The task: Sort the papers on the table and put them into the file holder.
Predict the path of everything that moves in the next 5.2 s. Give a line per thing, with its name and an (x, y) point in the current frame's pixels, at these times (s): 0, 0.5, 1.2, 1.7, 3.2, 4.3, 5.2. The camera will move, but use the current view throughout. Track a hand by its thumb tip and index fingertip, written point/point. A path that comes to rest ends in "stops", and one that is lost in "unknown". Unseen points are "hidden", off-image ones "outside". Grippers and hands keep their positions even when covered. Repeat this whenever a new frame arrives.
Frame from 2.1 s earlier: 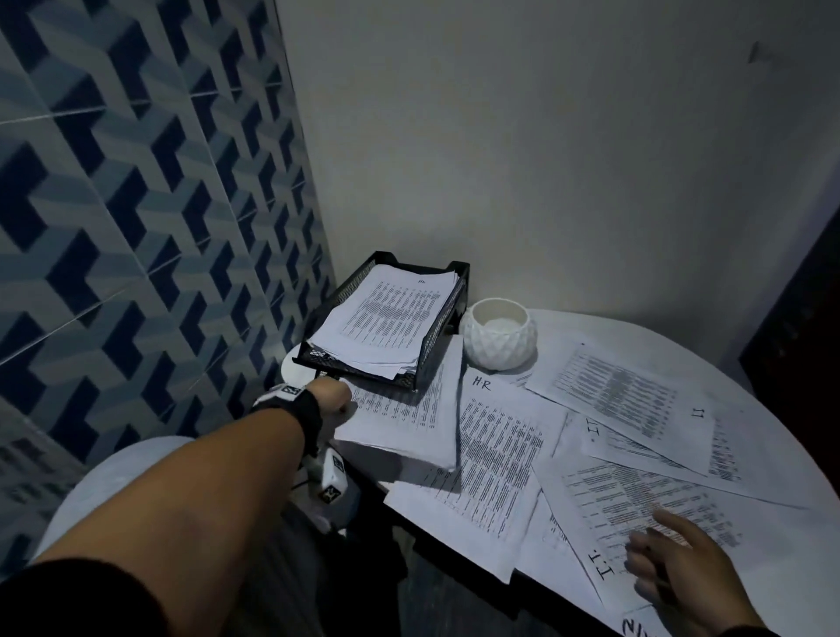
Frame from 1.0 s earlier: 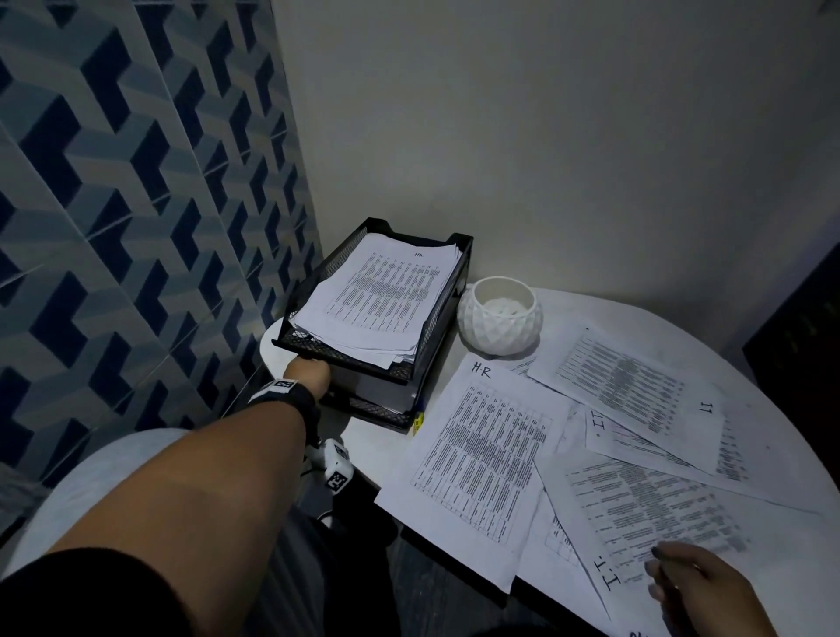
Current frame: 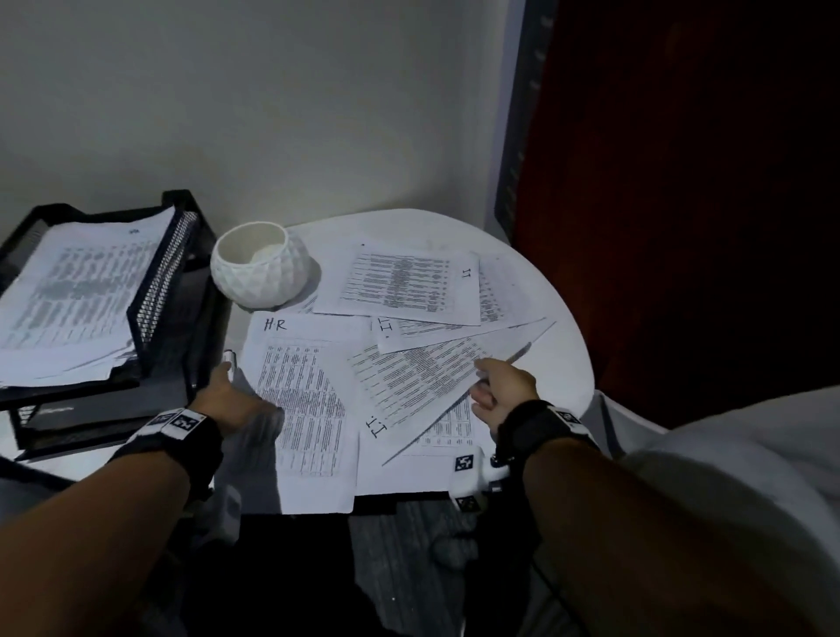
printed papers marked HR: (302, 405) (274, 368) (374, 385) (384, 416) (299, 371) (317, 301) (389, 326)
printed sheet marked IT: (427, 381) (454, 383) (470, 373) (472, 367) (417, 298) hidden hidden
pair of printed sheets marked IT: (404, 284) (404, 284) (404, 284) (404, 284) (539, 223) (400, 247) hidden
left hand: (278, 410)/(234, 381) (221, 360)/(222, 357) (318, 388)/(312, 391) (339, 397)/(329, 392) (228, 352)/(214, 349) (293, 300)/(293, 287) (324, 314)/(336, 300)
right hand: (471, 367)/(473, 376) (497, 377)/(495, 386) (472, 411)/(469, 396) (464, 382)/(463, 384) (596, 250)/(586, 232) (361, 249)/(395, 235) (415, 274)/(439, 156)

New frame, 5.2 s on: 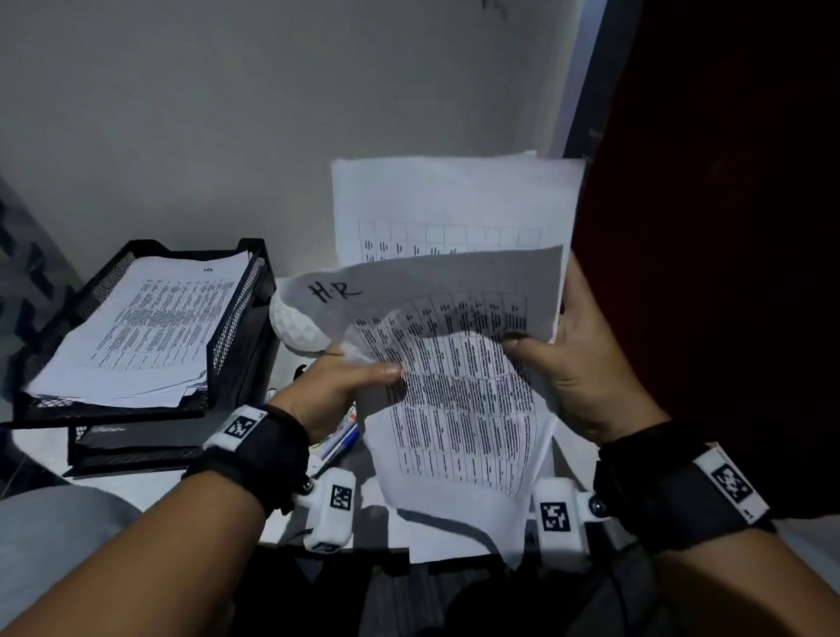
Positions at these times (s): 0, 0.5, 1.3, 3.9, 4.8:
printed papers marked HR: (453, 387) (440, 319) (444, 383) hidden hidden
left hand: (407, 373)/(406, 358) (368, 310)/(370, 305) (355, 358)/(364, 343) unknown
right hand: (494, 346)/(525, 249) (513, 336)/(509, 317) (495, 393)/(491, 368) unknown

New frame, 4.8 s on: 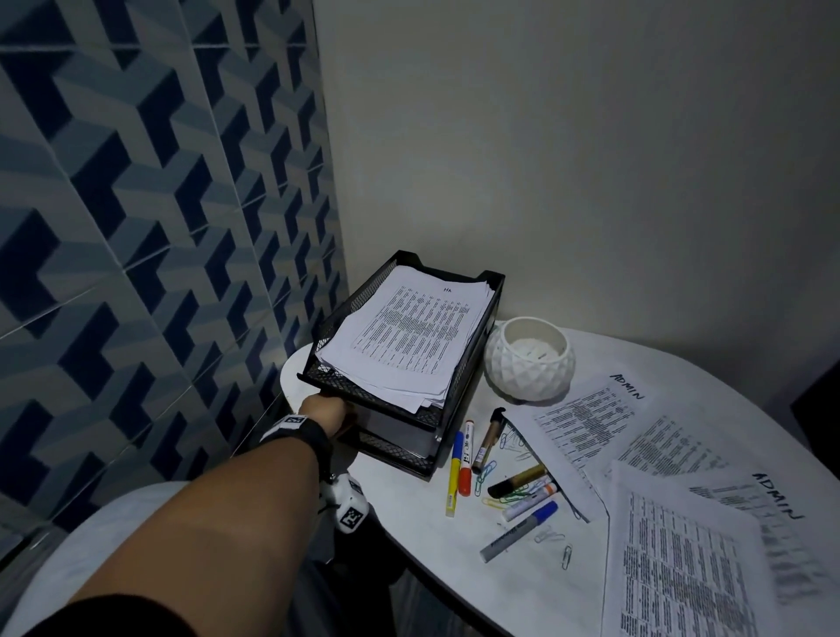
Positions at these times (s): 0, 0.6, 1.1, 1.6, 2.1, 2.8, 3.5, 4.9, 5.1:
printed papers marked ADMIN: (685, 567) (685, 567) (681, 596) (644, 549) (591, 465) (684, 536) (734, 525) (733, 584) (755, 575)

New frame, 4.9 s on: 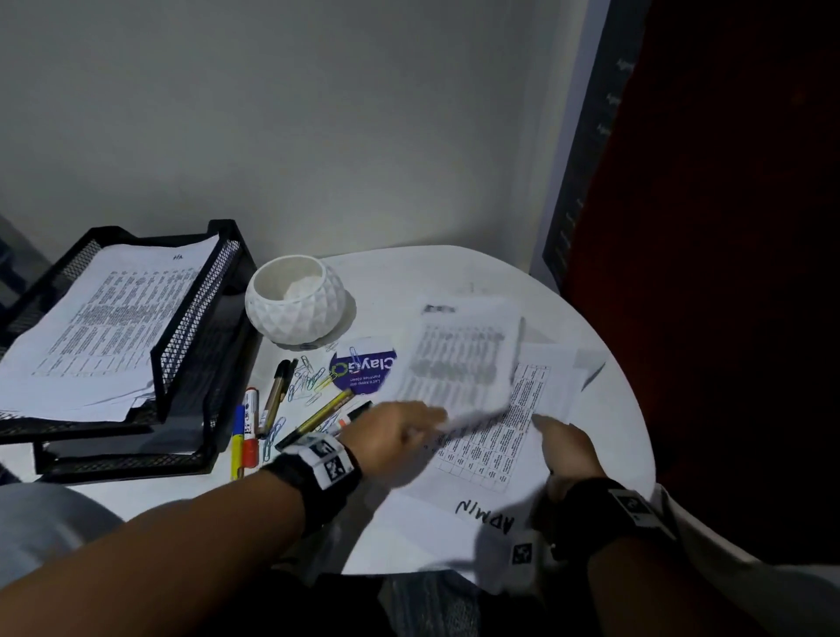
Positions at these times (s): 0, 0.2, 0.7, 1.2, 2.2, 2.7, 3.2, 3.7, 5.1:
printed papers marked ADMIN: (486, 427) (498, 412) (429, 385) (454, 387) (467, 394) (457, 384) (458, 424) (455, 402) (463, 400)
left hand: (430, 430)/(446, 420) (465, 485)/(482, 465) (382, 399)/(371, 382) (371, 402)/(372, 390) (287, 330)/(288, 337) (359, 404)/(369, 383) (351, 381)/(364, 411) (381, 394)/(385, 389) (375, 418)/(380, 399)
right hand: (534, 412)/(531, 419) (521, 412)/(528, 410) (493, 411)/(491, 423) (486, 413)/(477, 390) (506, 407)/(502, 395) (514, 384)/(503, 367) (508, 405)/(506, 386) (513, 391)/(505, 366) (512, 437)/(516, 401)

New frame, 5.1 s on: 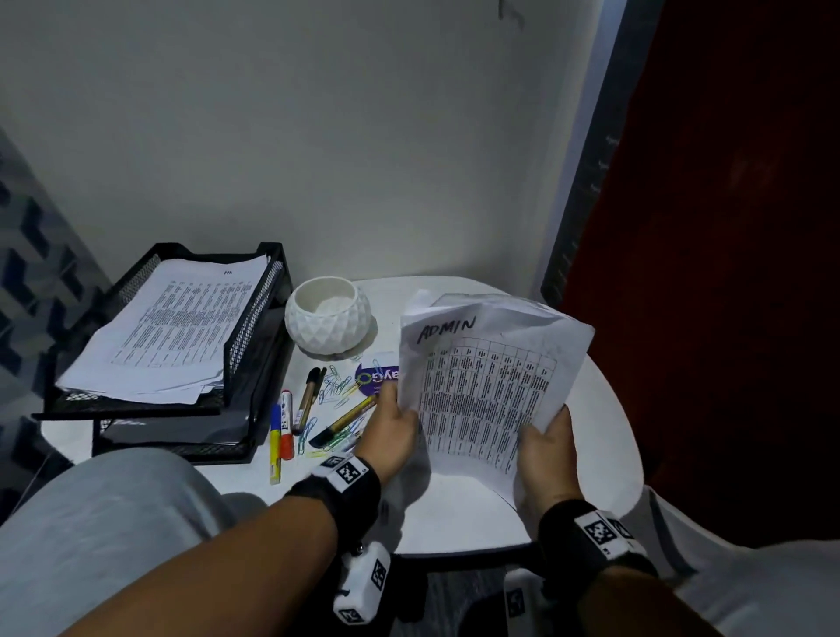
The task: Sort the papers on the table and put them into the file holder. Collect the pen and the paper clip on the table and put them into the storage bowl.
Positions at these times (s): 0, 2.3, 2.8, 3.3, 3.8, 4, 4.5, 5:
white faceted bowl: (327, 315) (327, 315) (327, 315) (327, 315) (331, 312) (327, 314) (386, 322) (480, 396)

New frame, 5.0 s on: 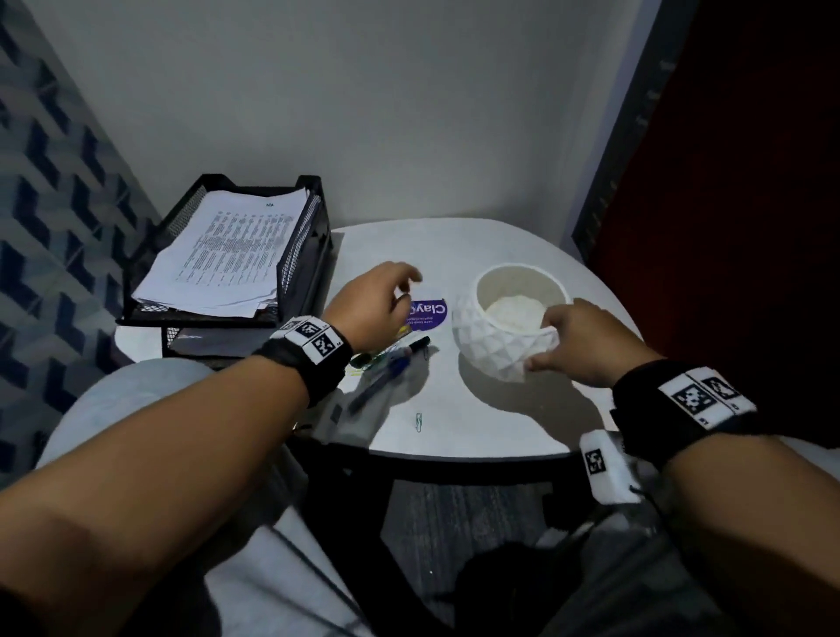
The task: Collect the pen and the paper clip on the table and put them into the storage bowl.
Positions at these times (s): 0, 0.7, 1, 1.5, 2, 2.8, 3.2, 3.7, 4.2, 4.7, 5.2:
white faceted bowl: (512, 322) (479, 358) (477, 360) (478, 368) (480, 364) (481, 373) (477, 364) (470, 363) (469, 364) (469, 361) (476, 373)
grey marker with blue cap: (378, 384) (398, 365) (398, 345) (391, 370) (360, 294) (438, 347) (478, 374) (478, 374) (478, 374) (478, 374) hidden
white marker with black cap: (403, 353) (403, 353) (411, 369) (410, 368) hidden hidden (486, 325) (486, 325) (486, 325) (486, 325) hidden
gold marker with black cap: (385, 344) (385, 344) (385, 344) (385, 344) (385, 344) (385, 344) (385, 344) (396, 340) (349, 314) (368, 270) hidden
bronze marker with black cap: (346, 324) (346, 324) (346, 324) (346, 324) (346, 324) (346, 324) (346, 324) (346, 324) (353, 310) (371, 266) hidden
left hand: (407, 299)/(420, 281) (400, 370)/(388, 353) (405, 352)/(390, 348) (394, 370)/(386, 370) (368, 298)/(362, 303) (471, 361)/(469, 353) (400, 279)/(403, 286) (390, 339)/(381, 343) (350, 331)/(335, 327) (369, 285)/(362, 290) (452, 345)/(443, 344)
right hand: (522, 368)/(543, 340) (500, 392)/(512, 365) (500, 394)/(511, 367) (501, 404)/(510, 373) (503, 398)/(513, 366) (502, 405)/(510, 377) (502, 399)/(519, 375) (491, 395)/(496, 372) (489, 394)/(499, 374) (492, 392)/(496, 367) (499, 404)/(505, 375)

